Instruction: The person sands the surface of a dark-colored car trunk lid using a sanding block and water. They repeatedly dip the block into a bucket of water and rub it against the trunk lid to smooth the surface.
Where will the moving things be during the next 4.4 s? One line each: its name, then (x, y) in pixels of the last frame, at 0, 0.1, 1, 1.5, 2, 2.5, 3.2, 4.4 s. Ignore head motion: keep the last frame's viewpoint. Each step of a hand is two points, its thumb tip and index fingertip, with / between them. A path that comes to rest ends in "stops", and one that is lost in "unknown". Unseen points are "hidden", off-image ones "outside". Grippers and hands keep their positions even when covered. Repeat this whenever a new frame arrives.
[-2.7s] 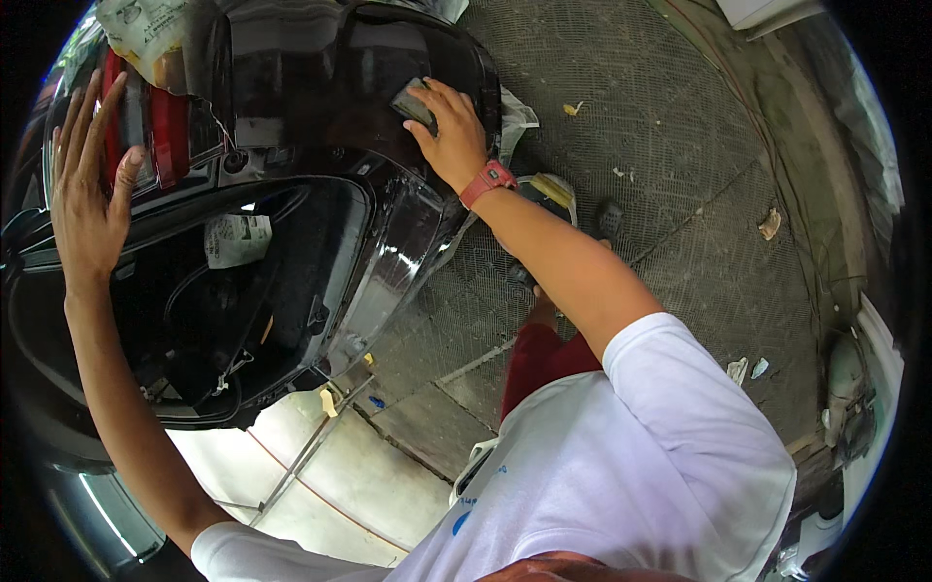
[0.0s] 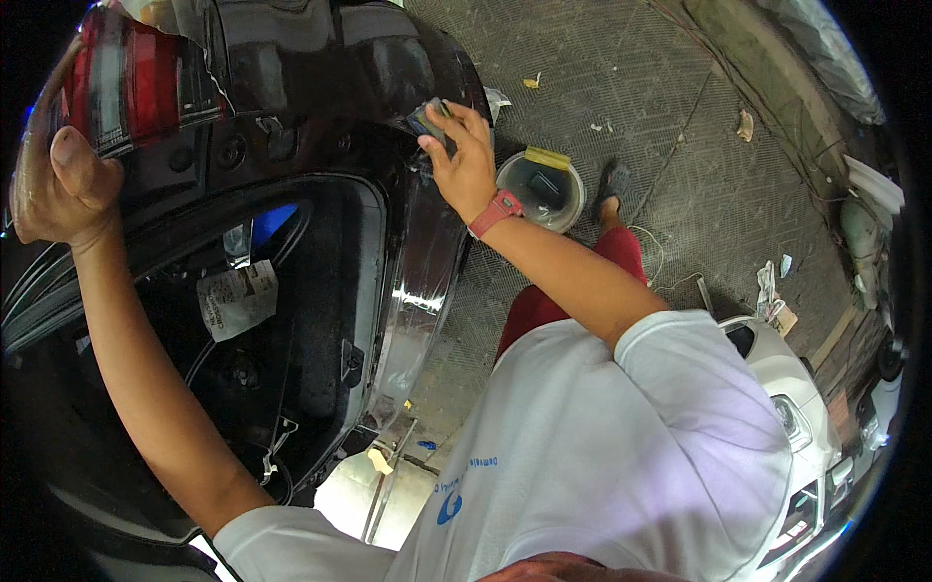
dark sanding block: (430, 124) (427, 93) (418, 55) (427, 112) (418, 114) (405, 41) (389, 33) (417, 83)
right hand: (422, 140)/(428, 112) (418, 106)/(425, 78) (417, 67)/(421, 38) (421, 130)/(422, 101) (419, 131)/(410, 104) (400, 58)/(398, 32) (375, 38)/(390, 19) (411, 97)/(414, 68)

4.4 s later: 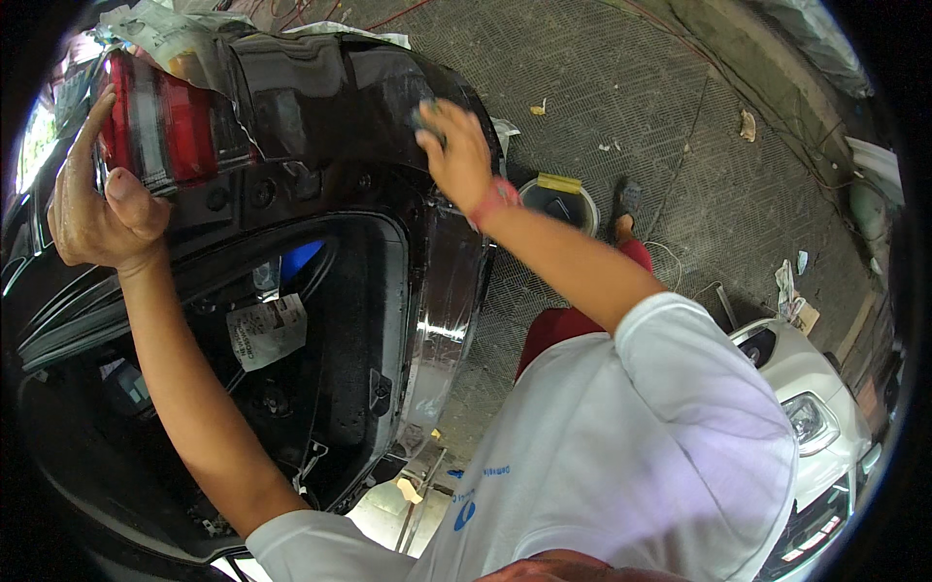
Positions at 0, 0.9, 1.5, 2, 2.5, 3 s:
dark sanding block: (428, 122) (422, 91) (454, 155) (436, 148) (425, 79) (414, 75)
right hand: (424, 136)/(424, 109) (420, 105)/(421, 78) (451, 171)/(450, 143) (434, 164)/(433, 136) (417, 88)/(426, 67) (410, 87)/(418, 63)

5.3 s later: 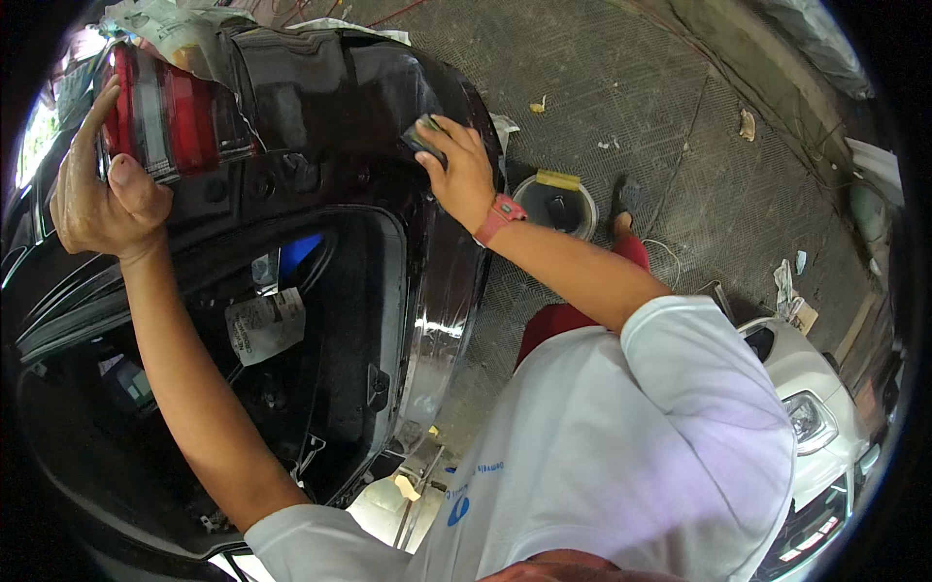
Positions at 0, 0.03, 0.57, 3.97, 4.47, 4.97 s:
dark sanding block: (425, 140) (424, 142) (416, 67) (427, 103) (423, 127) (424, 113)
right hand: (419, 127)/(417, 101) (419, 137)/(417, 111) (410, 76)/(418, 54) (418, 118)/(423, 90) (417, 144)/(419, 110) (414, 126)/(415, 96)

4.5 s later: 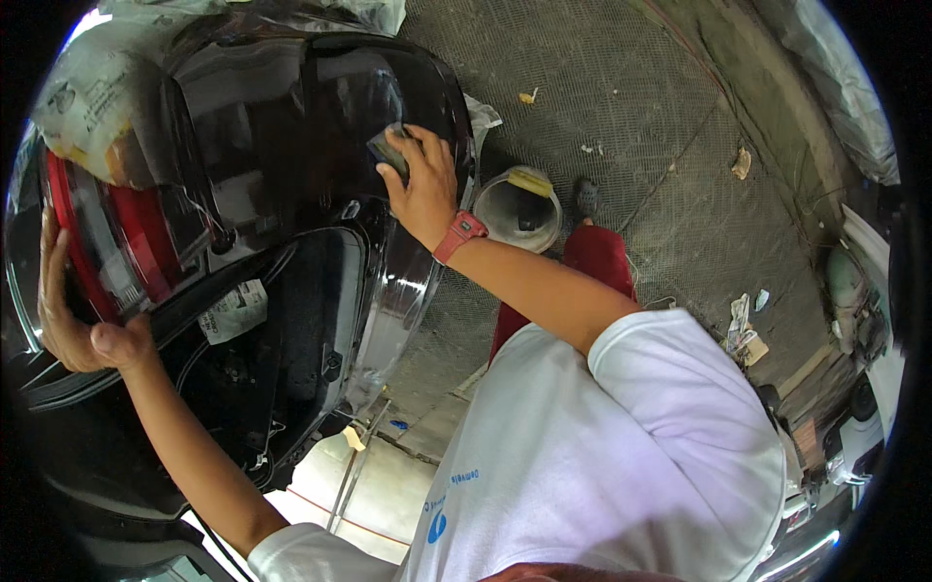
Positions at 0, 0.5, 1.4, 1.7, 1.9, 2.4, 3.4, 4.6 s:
dark sanding block: (390, 150) (393, 134) (391, 100) (398, 152) (384, 79) (387, 115) (398, 184) (381, 62)
left hand: (91, 327)/(56, 223) (100, 316)/(67, 243) (94, 307)/(62, 238) (91, 307)/(62, 238) (89, 305)/(61, 229) (85, 297)/(62, 215) (71, 265)/(58, 183) (69, 267)/(50, 187)
right hand: (382, 167)/(388, 132) (381, 147)/(387, 114) (388, 117)/(391, 84) (397, 172)/(395, 141) (378, 99)/(384, 68) (379, 138)/(386, 104) (394, 193)/(398, 167) (361, 74)/(381, 57)

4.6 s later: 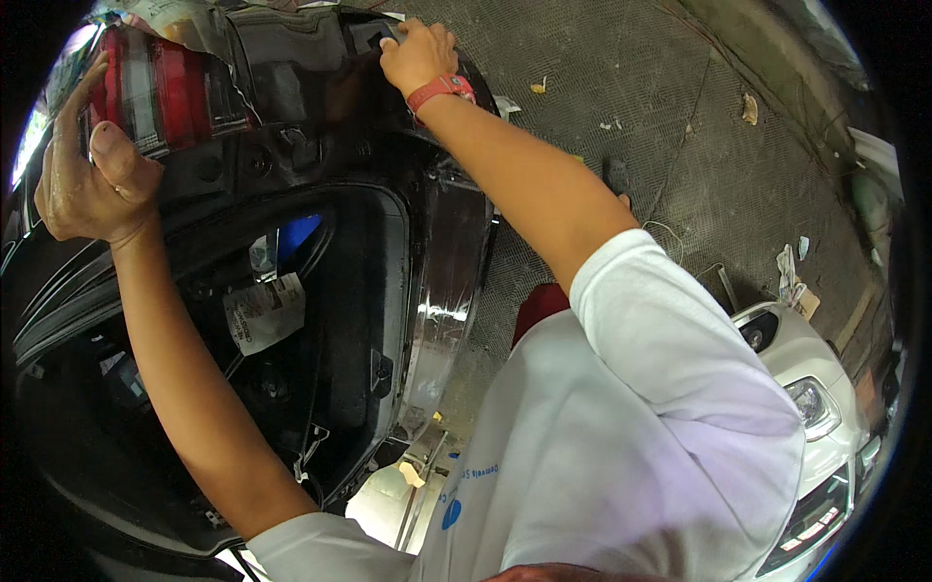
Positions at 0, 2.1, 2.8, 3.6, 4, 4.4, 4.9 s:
dark sanding block: (396, 35) (441, 127) (428, 86) (413, 41) (417, 29) (414, 41) (401, 64)
right hand: (379, 47)/(395, 32) (435, 128)/(438, 100) (440, 89)/(438, 65) (416, 56)/(415, 33) (406, 56)/(409, 32) (409, 57)/(416, 33) (390, 73)/(399, 48)

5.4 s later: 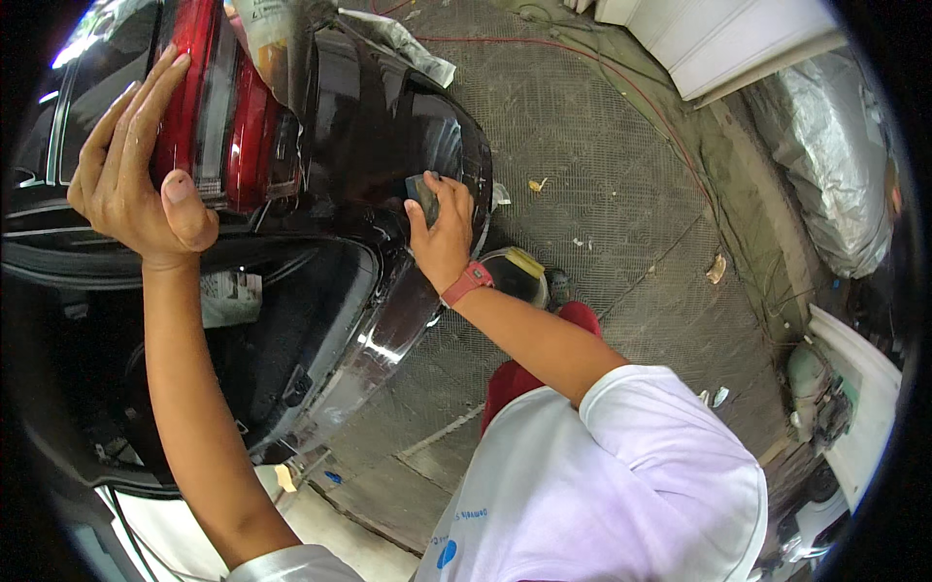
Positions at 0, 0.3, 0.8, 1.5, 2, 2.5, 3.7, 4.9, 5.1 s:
dark sanding block: (424, 198) (446, 150) (440, 227) (450, 179) (431, 186) (465, 168) (463, 206) (425, 202) (449, 166)
left hand: (180, 157)/(184, 57) (176, 142)/(183, 37) (155, 135)/(167, 41) (159, 126)/(186, 27) (161, 130)/(186, 27) (167, 118)/(194, 19) (161, 115)/(188, 23) (158, 124)/(181, 31) (162, 127)/(184, 30)
right hand: (412, 194)/(429, 165) (435, 163)/(453, 142) (432, 221)/(446, 197) (438, 182)/(457, 162) (418, 185)/(439, 166) (448, 173)/(467, 158) (452, 218)/(467, 195) (414, 195)/(436, 175) (427, 172)/(448, 157)

